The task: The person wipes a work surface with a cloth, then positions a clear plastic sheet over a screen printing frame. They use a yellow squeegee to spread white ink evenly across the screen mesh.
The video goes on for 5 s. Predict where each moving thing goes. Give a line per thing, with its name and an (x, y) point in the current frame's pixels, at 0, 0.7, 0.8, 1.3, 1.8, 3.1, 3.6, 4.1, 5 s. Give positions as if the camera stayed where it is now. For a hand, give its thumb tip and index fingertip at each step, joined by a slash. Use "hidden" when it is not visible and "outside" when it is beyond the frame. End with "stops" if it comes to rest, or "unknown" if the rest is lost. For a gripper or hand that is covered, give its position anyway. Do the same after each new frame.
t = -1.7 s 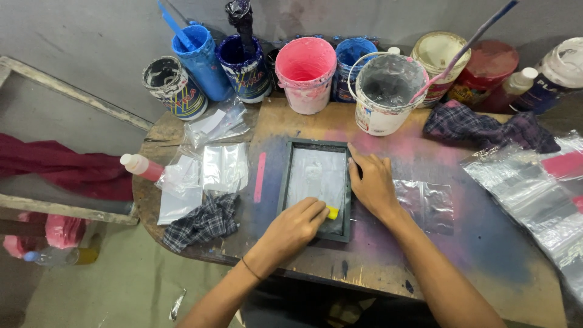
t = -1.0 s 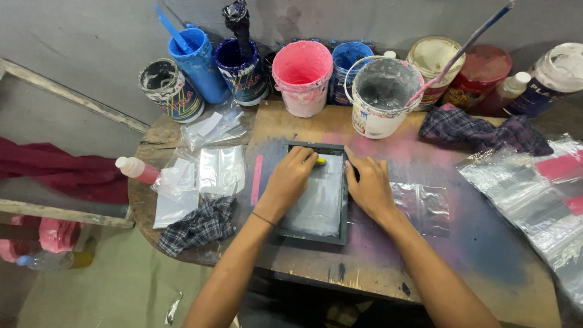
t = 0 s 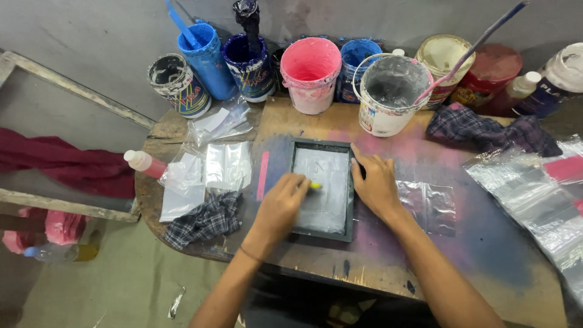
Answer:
yellow squeegee: (313, 186) (312, 179) (313, 185) (313, 199) (325, 167) (327, 165) (321, 212) (323, 170) (313, 211)
left hand: (300, 189)/(309, 182) (301, 181)/(308, 174) (300, 187)/(308, 180) (303, 199)/(309, 192) (314, 170)/(320, 166) (313, 166)/(321, 162) (311, 213)/(316, 209) (311, 170)/(318, 164) (302, 220)/(309, 215)

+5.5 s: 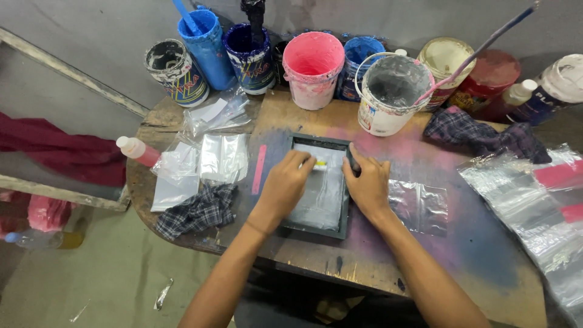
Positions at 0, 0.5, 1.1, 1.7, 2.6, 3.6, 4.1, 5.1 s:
yellow squeegee: (320, 165) (321, 170) (318, 203) (322, 167) (318, 194) (318, 199) (319, 181) (314, 202)
left hand: (303, 169)/(313, 160) (308, 172)/(315, 169) (308, 201)/(314, 196) (311, 168)/(318, 162) (306, 194)/(313, 187) (309, 205)/(314, 201) (304, 182)/(314, 175) (304, 210)/(312, 205)

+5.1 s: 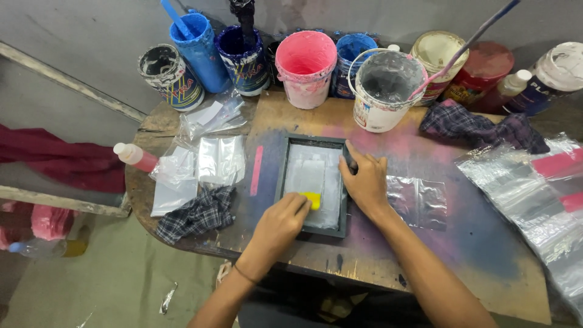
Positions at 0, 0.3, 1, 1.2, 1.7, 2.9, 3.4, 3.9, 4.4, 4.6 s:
yellow squeegee: (312, 200) (312, 209) (320, 163) (319, 181) (317, 205) (312, 207) (318, 184) (318, 167) (314, 209) (312, 217)
left hand: (302, 209)/(309, 203) (299, 210)/(307, 206) (307, 164)/(314, 159) (309, 184)/(314, 178) (305, 208)/(312, 198) (303, 217)/(310, 210) (308, 187)/(313, 179) (306, 169)/(312, 163) (303, 211)/(308, 204) (301, 215)/(306, 213)

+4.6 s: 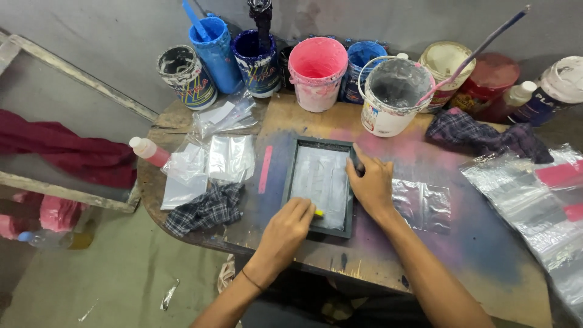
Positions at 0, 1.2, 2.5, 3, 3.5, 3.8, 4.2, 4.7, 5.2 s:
yellow squeegee: (318, 213) (312, 139) stops
small dark screen printing frame: (319, 187) (319, 187) (319, 187) (319, 187) (319, 187) (319, 187) (333, 178) (349, 177) (382, 190)
left hand: (307, 211)/(312, 209) (296, 156)/(289, 146) (291, 158)/(287, 153) (290, 158)/(286, 153) (288, 157)/(284, 151) (288, 155)/(283, 147) (306, 153)/(299, 145) (312, 148)/(305, 142) (306, 183)/(309, 171)
right hand: (348, 162)/(354, 144) (352, 156)/(357, 141) (359, 160)/(362, 147) (359, 161)/(362, 147) (358, 161)/(363, 148) (358, 162)/(363, 147) (381, 141)/(373, 134) (377, 162)/(386, 148) (409, 178)/(418, 164)

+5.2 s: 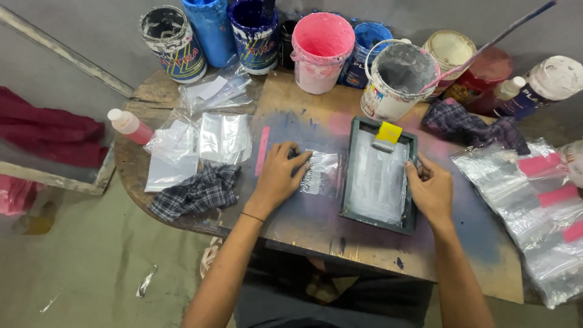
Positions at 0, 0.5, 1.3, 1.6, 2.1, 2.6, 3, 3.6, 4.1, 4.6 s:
small dark screen printing frame: (380, 176) (382, 178) (355, 176) stops
left hand: (307, 167)/(311, 155) (306, 166)/(309, 156) (305, 166)/(309, 156) (305, 166)/(309, 155) (305, 166)/(309, 155) (305, 166)/(309, 155) (304, 159)/(307, 148) (330, 134)/(332, 121) stops
right hand: (408, 165)/(417, 152) (412, 167)/(421, 157) (384, 162)/(394, 152) (383, 161)/(393, 151) (381, 161)/(393, 150) (392, 155)/(396, 150) (399, 157)/(399, 149) (390, 157)/(391, 147) (377, 142)/(372, 126) (362, 139)/(361, 132)

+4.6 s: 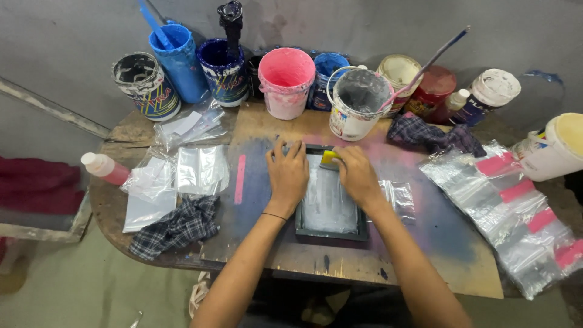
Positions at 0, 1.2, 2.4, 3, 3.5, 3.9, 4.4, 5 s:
yellow squeegee: (329, 159) (334, 161) (330, 220) (335, 169) (332, 206) (328, 208) (325, 157) (327, 218)
right hand: (333, 158)/(331, 152) (344, 161)/(337, 159) (343, 228)/(331, 220) (347, 172)/(339, 169) (344, 210)/(337, 205) (339, 219)/(331, 212) (332, 160)/(328, 156) (341, 214)/(330, 212)

